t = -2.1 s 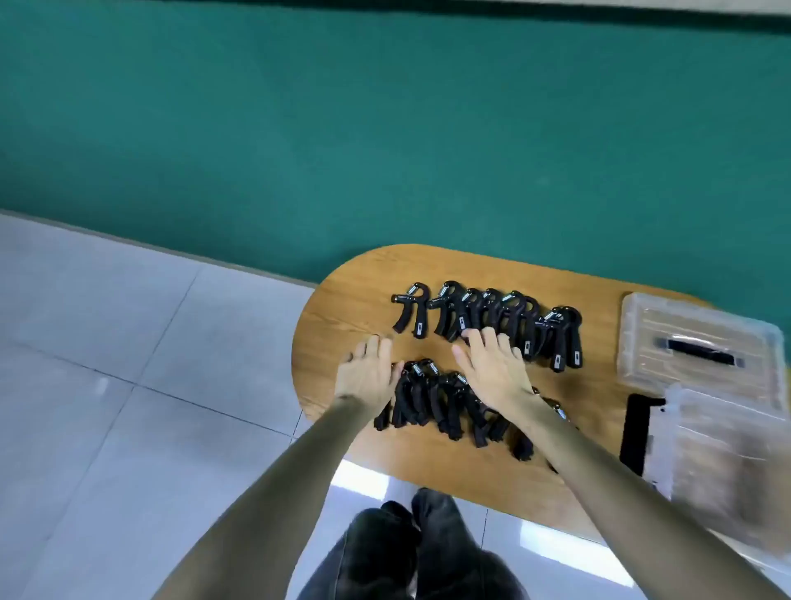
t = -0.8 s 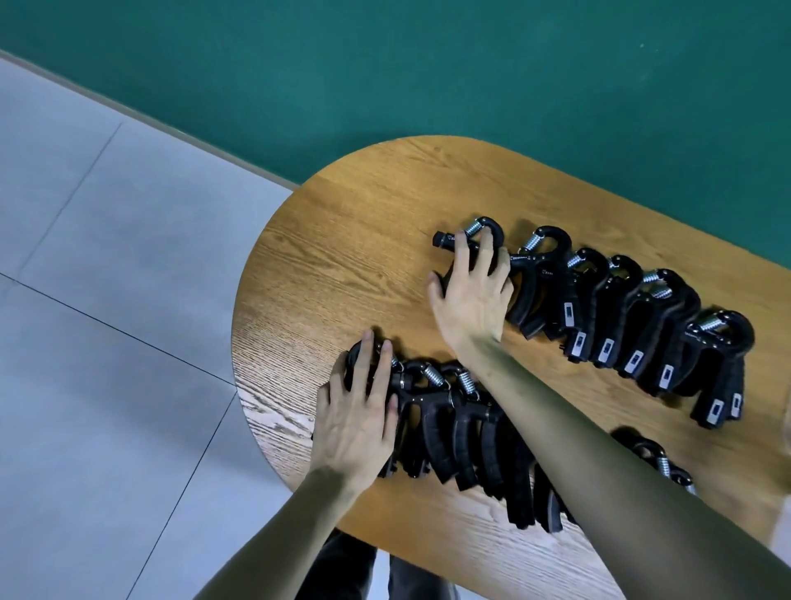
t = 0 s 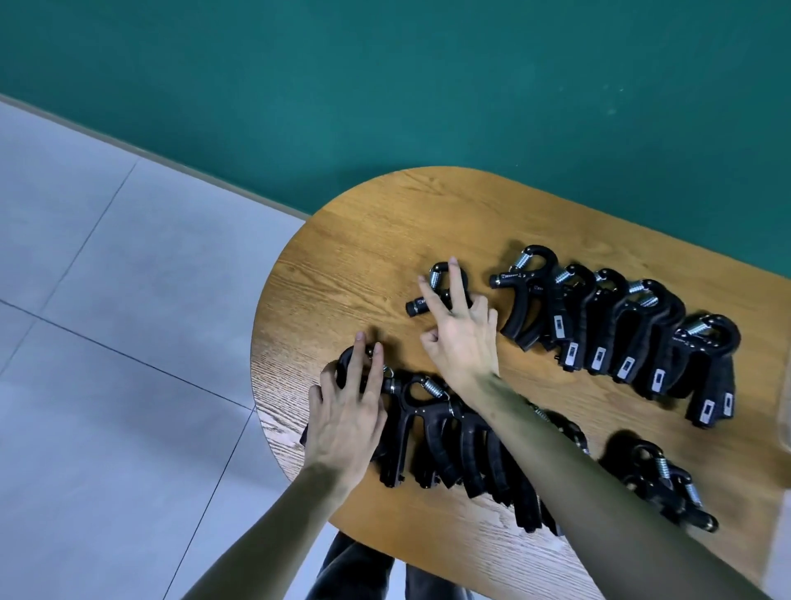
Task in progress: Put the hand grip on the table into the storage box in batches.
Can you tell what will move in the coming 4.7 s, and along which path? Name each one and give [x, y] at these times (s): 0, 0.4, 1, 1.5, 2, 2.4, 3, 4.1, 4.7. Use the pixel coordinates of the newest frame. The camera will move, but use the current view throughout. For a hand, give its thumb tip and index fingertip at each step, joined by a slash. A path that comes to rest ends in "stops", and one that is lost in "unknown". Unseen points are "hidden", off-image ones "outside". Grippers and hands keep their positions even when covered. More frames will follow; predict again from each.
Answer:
black hand grip with counter: [446, 303] [501, 344] outside outside outside outside outside outside outside
black hand grip: [356, 385] [372, 360] [568, 372] outside outside outside [780, 546] outside outside
left hand: [376, 401]/[367, 343] [401, 394]/[395, 318] [685, 461]/[734, 358] outside outside outside outside outside outside/[776, 500]
right hand: [437, 331]/[427, 275] [486, 381]/[485, 311] [764, 559]/outside outside outside outside outside outside outside

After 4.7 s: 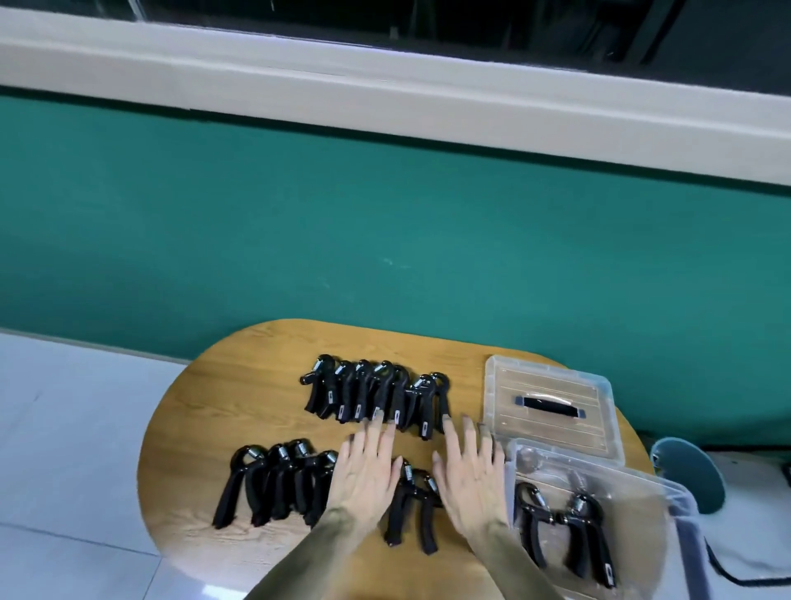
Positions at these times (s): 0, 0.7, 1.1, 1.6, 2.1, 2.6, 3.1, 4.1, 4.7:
black hand grip with counter: [321, 380] [321, 380] [321, 380] [321, 375] [320, 390] [334, 414] [431, 424] [635, 529] [597, 524]
black hand grip: [242, 474] [242, 474] [242, 474] [245, 471] [243, 472] [252, 448] [350, 426] [568, 507] [544, 509]
left hand: [395, 466]/[381, 449] [281, 463]/[267, 431] [260, 472]/[241, 447] [260, 477]/[239, 449] [261, 481]/[239, 445] [275, 458]/[253, 418] [369, 445]/[361, 393] [586, 531]/[578, 475] [558, 529]/[547, 480]
right hand: [441, 455]/[453, 430] [320, 419]/[332, 395] [295, 412]/[305, 391] [300, 401]/[307, 370] [317, 407]/[306, 376] [323, 444]/[320, 395] [415, 459]/[419, 405] [616, 556]/[624, 505] [586, 554]/[587, 507]

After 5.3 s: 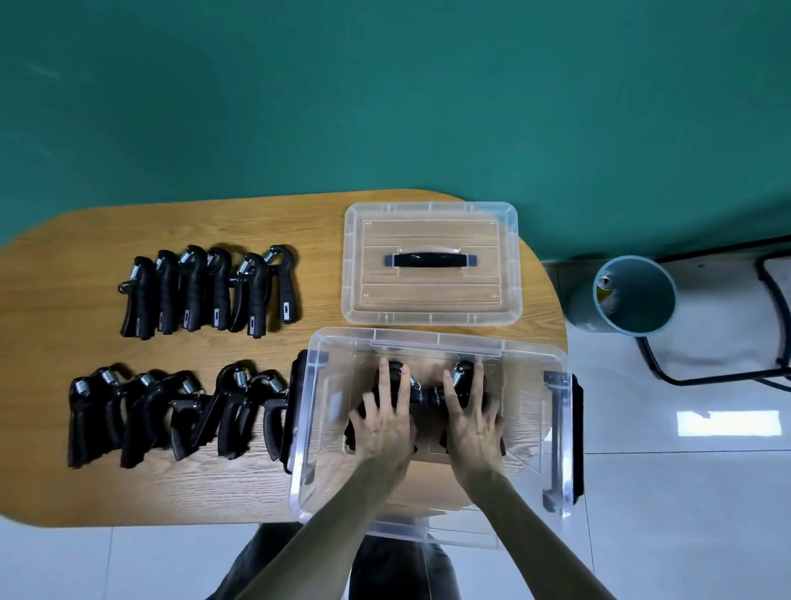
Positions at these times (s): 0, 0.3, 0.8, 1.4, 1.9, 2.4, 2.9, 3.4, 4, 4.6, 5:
black hand grip with counter: [140, 289] [140, 289] [140, 289] [140, 289] [140, 289] [140, 289] [140, 289] [133, 283] [106, 305] [84, 345] [179, 343]
black hand grip: [83, 411] [83, 411] [83, 411] [83, 411] [83, 411] [83, 411] [83, 411] [61, 407] [45, 415] outside [71, 380]
left hand: [405, 416]/[401, 365] [395, 415]/[397, 364] [391, 406]/[381, 357] [174, 403]/[167, 339] outside outside [100, 415]/[79, 387] [82, 409]/[49, 381] [72, 428]/[8, 387] [4, 419]/outside [95, 404]/[46, 334]
right hand: [473, 440]/[451, 371] [478, 440]/[454, 367] [412, 409]/[428, 370] [202, 406]/[232, 339] [34, 423]/[92, 365] [32, 390]/[65, 337] [64, 324]/[78, 285] [117, 321]/[113, 275] [111, 333]/[79, 288] [86, 389]/[58, 322] [172, 382]/[147, 309]

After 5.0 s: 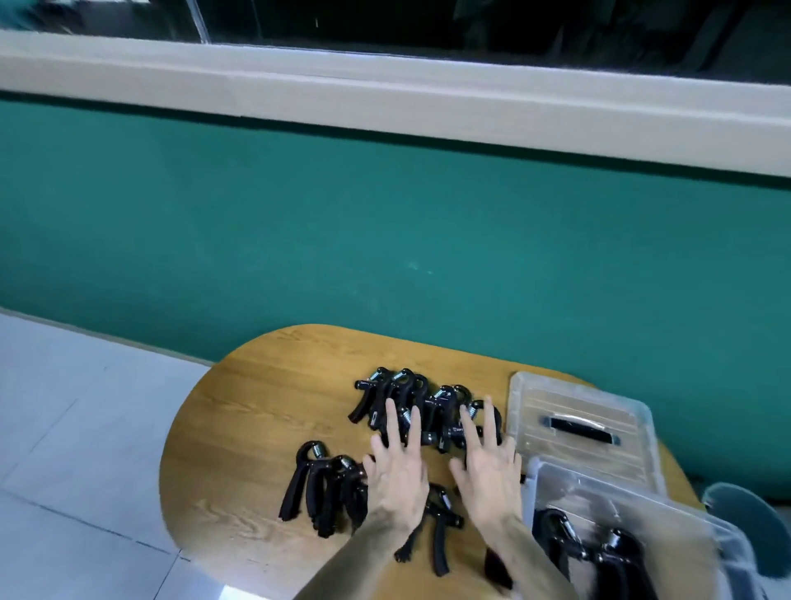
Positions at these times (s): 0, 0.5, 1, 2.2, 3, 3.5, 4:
black hand grip with counter: [481, 433] [639, 508] [666, 573] [636, 562] stops
black hand grip: [398, 438] [547, 487] [570, 544] [554, 540] [562, 541] stops
left hand: [409, 460]/[410, 404] [554, 509]/[566, 450] [584, 565]/[589, 511] [556, 561]/[572, 509] [581, 527]/[570, 487] [436, 466]/[425, 431] [339, 471]/[327, 450]
right hand: [461, 460]/[468, 405] [607, 541]/[623, 484] outside/[654, 547] [620, 568]/[629, 538] [618, 545]/[630, 518] [459, 479]/[477, 454] [386, 459]/[403, 444]

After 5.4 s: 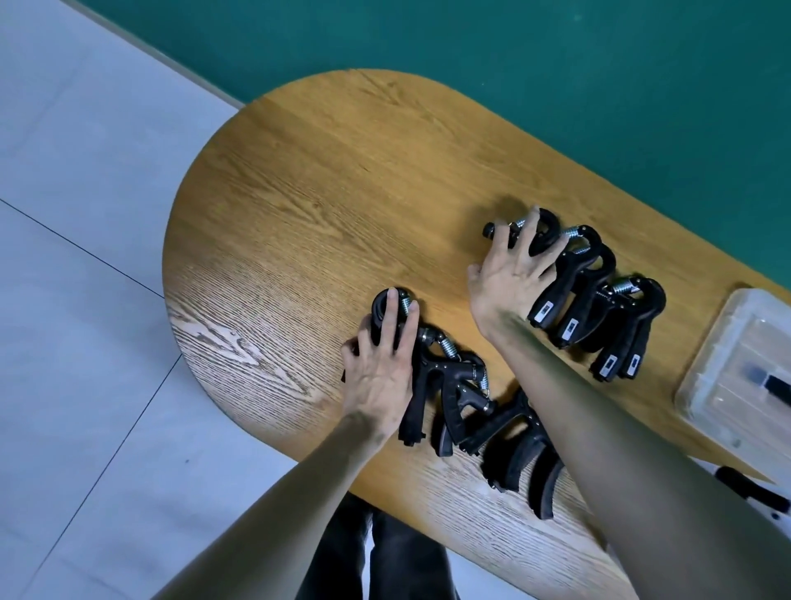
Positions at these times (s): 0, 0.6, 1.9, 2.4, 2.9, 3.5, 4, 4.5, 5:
black hand grip with counter: [528, 241] [532, 270] outside outside outside outside outside stops
black hand grip: [391, 329] [390, 333] [699, 531] outside outside [751, 552] [772, 577] stops
left hand: [386, 373]/[402, 300] [383, 364]/[407, 301] [663, 549]/[742, 489] outside outside [722, 580]/[757, 530] [761, 590]/[778, 529] outside [663, 506]/[644, 420]
right hand: [483, 274]/[499, 237] [513, 303]/[524, 241] outside outside outside outside outside outside [714, 536]/[752, 477]

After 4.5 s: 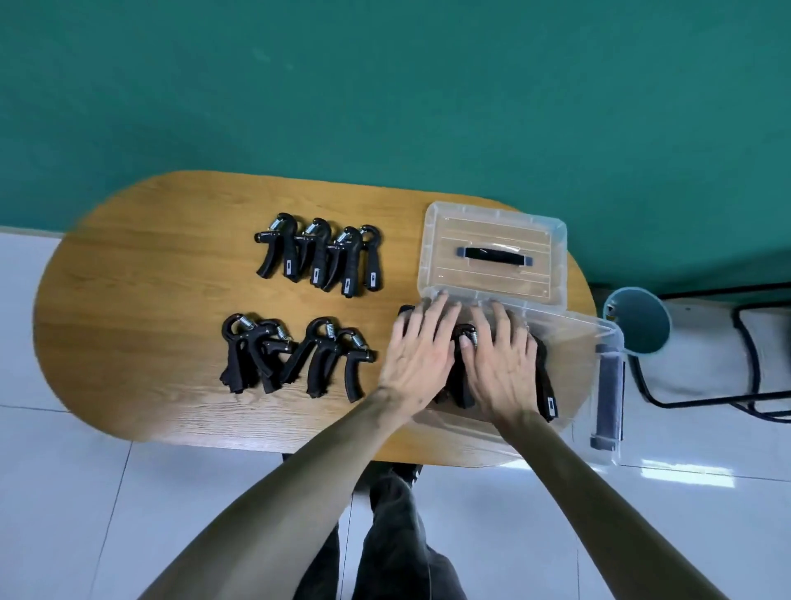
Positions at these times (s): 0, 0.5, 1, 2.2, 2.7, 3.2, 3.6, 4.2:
black hand grip with counter: [281, 239] [281, 239] [281, 239] [287, 234] [281, 245] [292, 297] [336, 334] [516, 380]
black hand grip: [237, 341] [237, 341] [237, 341] [237, 336] [238, 338] [215, 343] [244, 341] [416, 362]
left hand: [446, 342]/[446, 303] [293, 326]/[282, 291] [240, 347]/[222, 319] [265, 345]/[232, 313] [268, 351]/[233, 312] [244, 352]/[212, 314] [276, 357]/[248, 306] [445, 395]/[439, 334]
right hand: [468, 337]/[481, 310] [325, 329]/[346, 294] [281, 314]/[294, 286] [264, 263]/[265, 226] [270, 265]/[257, 236] [283, 317]/[267, 281] [320, 363]/[312, 319] [490, 412]/[497, 360]

